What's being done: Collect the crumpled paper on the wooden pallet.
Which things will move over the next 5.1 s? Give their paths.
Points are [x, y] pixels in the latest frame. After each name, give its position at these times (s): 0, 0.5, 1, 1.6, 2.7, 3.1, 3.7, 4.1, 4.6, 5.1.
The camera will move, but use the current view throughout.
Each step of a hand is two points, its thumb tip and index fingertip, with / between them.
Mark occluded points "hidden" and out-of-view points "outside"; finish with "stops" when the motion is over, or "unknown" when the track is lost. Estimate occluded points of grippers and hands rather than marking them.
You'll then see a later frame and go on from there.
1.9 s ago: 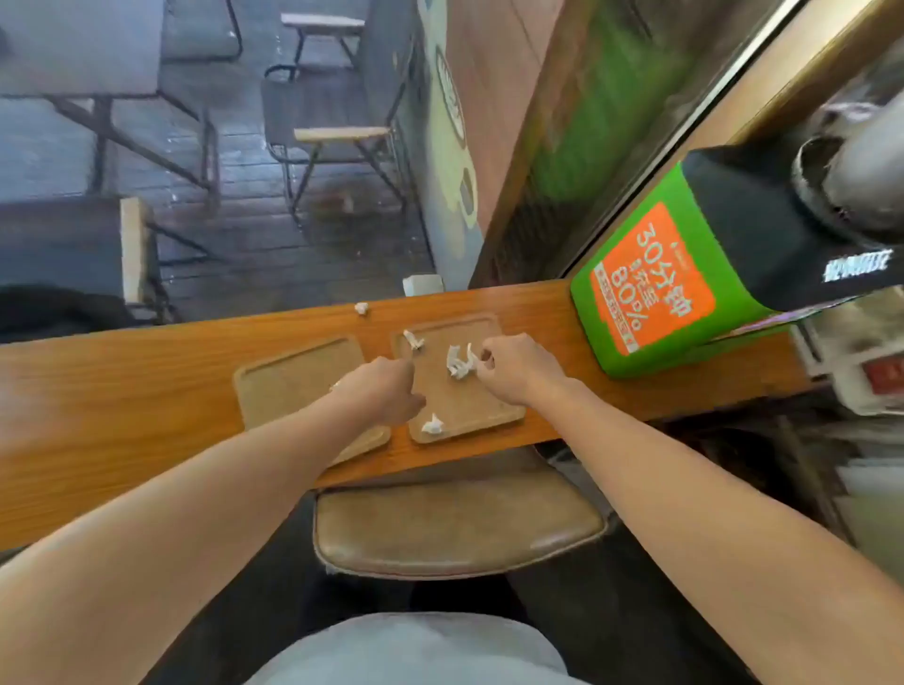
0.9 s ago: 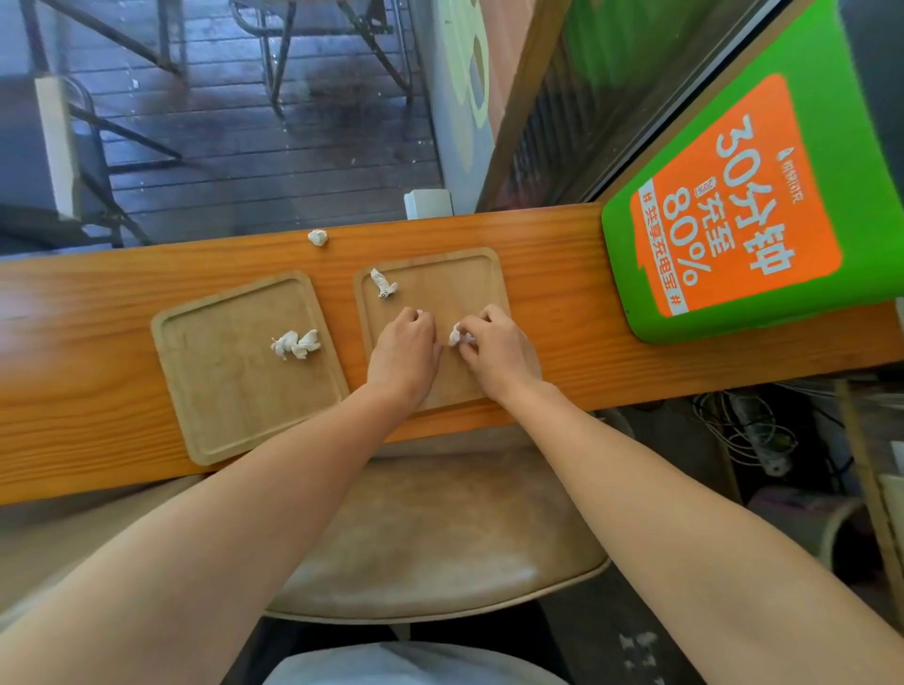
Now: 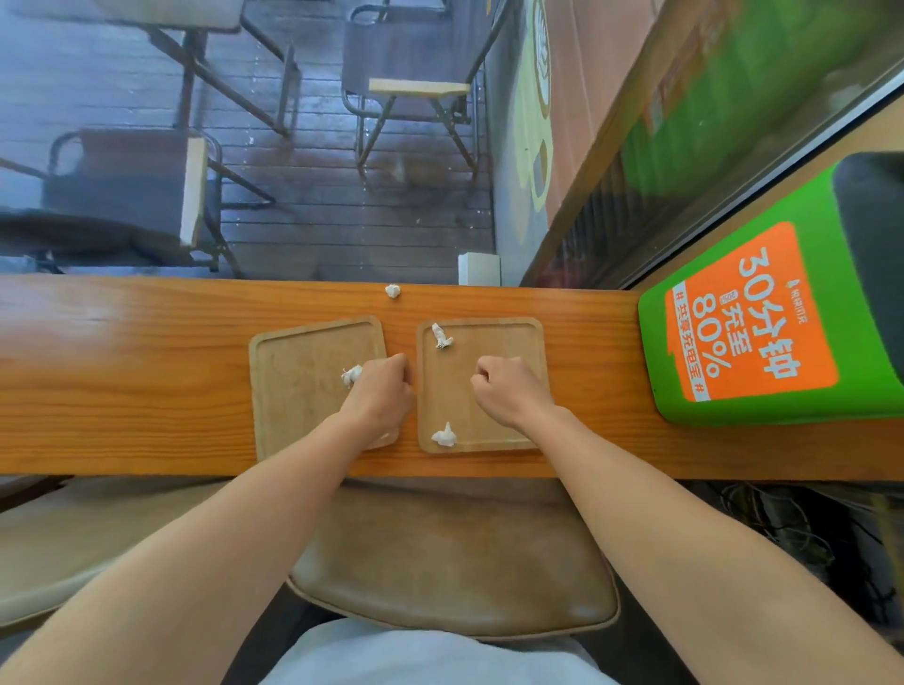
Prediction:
crumpled white paper wad: [352, 374] [352, 374] [352, 374] [352, 374] [352, 374] [352, 374] [370, 381] [351, 403] [352, 421] [354, 419]
left hand: [395, 382]/[407, 386] [409, 324]/[391, 341] [406, 283]/[396, 273] [384, 295]/[370, 310] [364, 407]/[343, 399] [376, 382]/[346, 373] [358, 392]/[355, 376] [351, 413]/[352, 389] [336, 409]/[345, 430] [322, 411]/[324, 433]
right hand: [484, 376]/[483, 395] [447, 335]/[456, 354] [434, 325]/[439, 314] [473, 356]/[465, 361] [450, 424]/[464, 418] [433, 437]/[438, 426] [453, 434]/[452, 440] [453, 428]/[455, 435] [432, 423]/[431, 428] [425, 420]/[427, 437]

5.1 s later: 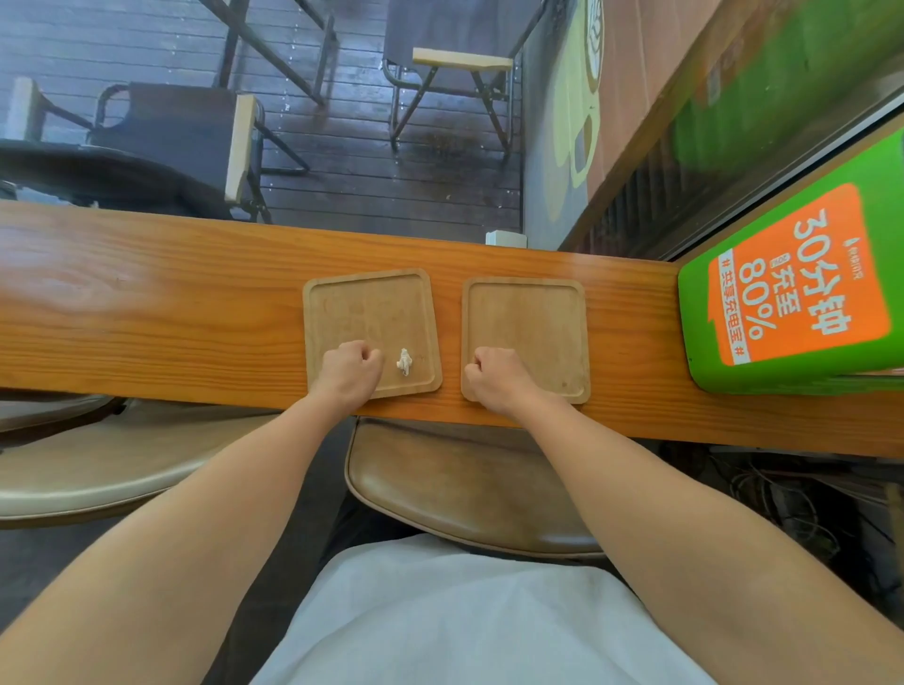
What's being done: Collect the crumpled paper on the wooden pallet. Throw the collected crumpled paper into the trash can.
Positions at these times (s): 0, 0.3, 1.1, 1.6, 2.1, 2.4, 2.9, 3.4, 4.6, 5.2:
small crumpled white paper: hidden hidden hidden hidden hidden [621, 588] [621, 588] hidden [604, 606] hidden
left hand: [375, 351]/[375, 372] [401, 353]/[399, 347] [502, 365]/[472, 377] [756, 557]/[721, 553] [644, 530]/[634, 527] [633, 500]/[626, 494] [627, 481]/[623, 481] [625, 558]/[616, 556] [585, 584]/[582, 573] [615, 512]/[609, 502]
right hand: [473, 365]/[475, 381] [507, 377]/[508, 392] [615, 463]/[607, 486] [777, 648]/[771, 647] [663, 561]/[664, 553] [638, 512]/[641, 513] [661, 532]/[651, 527] [636, 608]/[632, 607] [601, 610]/[599, 609] [643, 530]/[642, 540]

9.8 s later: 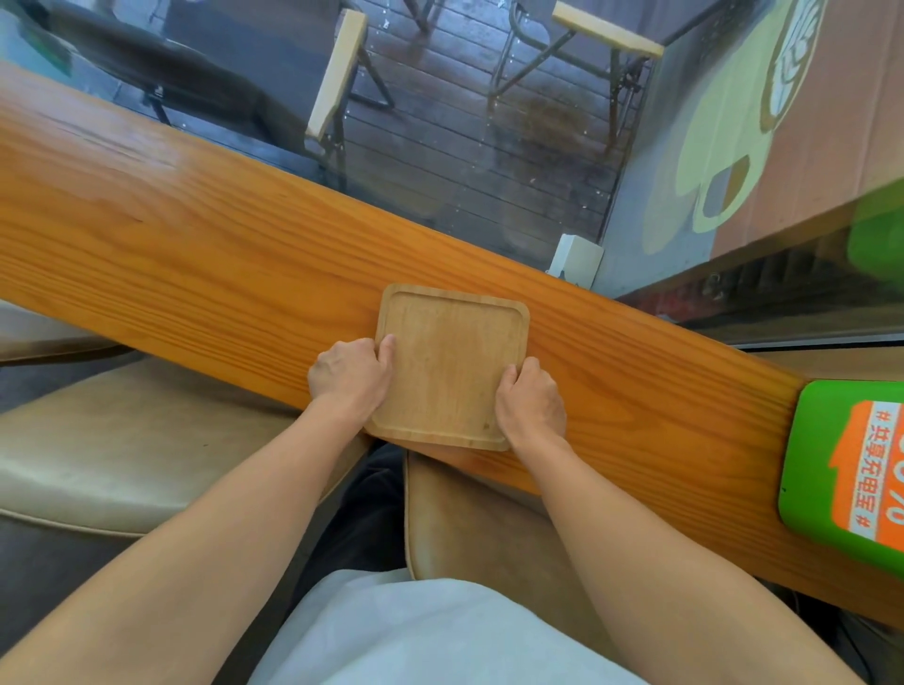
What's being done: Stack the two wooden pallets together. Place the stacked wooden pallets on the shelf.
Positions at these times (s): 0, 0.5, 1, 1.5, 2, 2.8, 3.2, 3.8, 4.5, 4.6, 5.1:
square wooden tray: [448, 367] [448, 367] [439, 372] [540, 394] outside outside outside outside outside outside outside
square wooden tray: [445, 371] [448, 371] [439, 376] [535, 396] outside outside outside outside outside outside outside
left hand: [389, 332]/[368, 367] [380, 345]/[384, 370] [379, 323]/[362, 345] [492, 316]/[470, 335] outside outside outside outside outside outside outside
right hand: [517, 361]/[517, 376] [522, 381]/[515, 391] [520, 382]/[523, 398] [645, 431]/[623, 432] outside outside outside outside outside outside outside

